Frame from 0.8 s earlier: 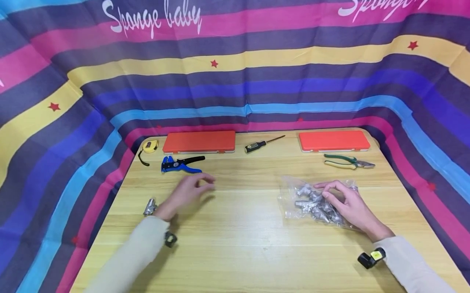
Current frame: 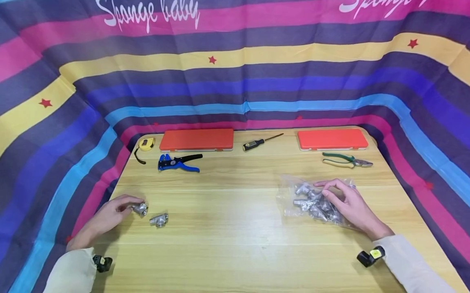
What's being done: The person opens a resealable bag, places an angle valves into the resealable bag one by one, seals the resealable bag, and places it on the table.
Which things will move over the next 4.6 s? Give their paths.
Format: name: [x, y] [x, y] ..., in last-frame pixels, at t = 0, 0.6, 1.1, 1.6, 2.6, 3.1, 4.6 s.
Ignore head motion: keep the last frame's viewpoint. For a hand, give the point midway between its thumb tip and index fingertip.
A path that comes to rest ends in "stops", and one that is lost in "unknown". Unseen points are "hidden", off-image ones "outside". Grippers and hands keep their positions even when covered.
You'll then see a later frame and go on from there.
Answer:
silver angle valve: [140, 209] [160, 196] [238, 189] [296, 197] hidden hidden hidden
silver angle valve: [159, 220] [159, 220] [159, 220] [159, 220] [160, 220] [160, 220] [275, 194]
left hand: [135, 207] [152, 200] [232, 193] [290, 202] [216, 194] [156, 218] [270, 196]

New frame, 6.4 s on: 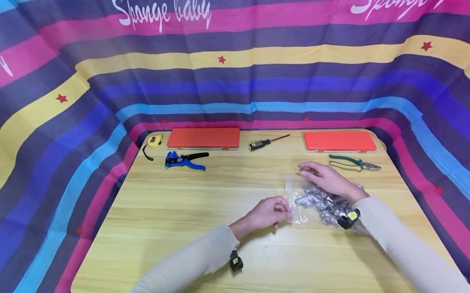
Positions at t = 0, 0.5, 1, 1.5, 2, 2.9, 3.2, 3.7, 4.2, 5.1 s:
clear resealable bag: [322, 204] [317, 203] [293, 197] [288, 190] [273, 184] [261, 187] [260, 188] [258, 186] [255, 189] [256, 191]
left hand: [292, 218] [287, 217] [252, 187] [248, 179] [243, 164] [230, 168] [228, 168] [227, 168] [228, 169] [227, 172]
right hand: [301, 171] [291, 175] [288, 162] [295, 155] [312, 159] [300, 168] [297, 169] [294, 159] [232, 170] [238, 174]

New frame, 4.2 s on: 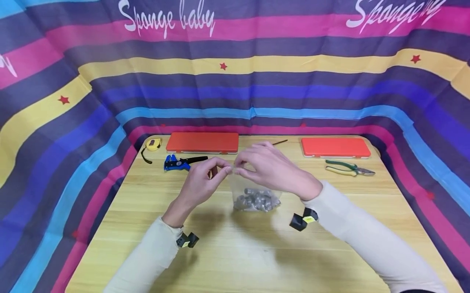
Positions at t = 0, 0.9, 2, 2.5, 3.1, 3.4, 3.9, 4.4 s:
left hand: [229, 171] [229, 174] [227, 174] [226, 175] [224, 174] [222, 174] [220, 174] [216, 173]
right hand: [234, 172] [239, 176] [249, 176] [260, 177] [268, 177] [276, 175] [282, 175] [285, 179]

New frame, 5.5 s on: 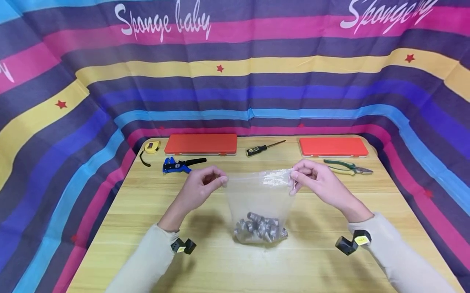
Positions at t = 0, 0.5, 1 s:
clear resealable bag: [259, 209] [259, 192] [258, 193]
left hand: [225, 180] [232, 157] [233, 163]
right hand: [292, 176] [281, 153] [275, 162]

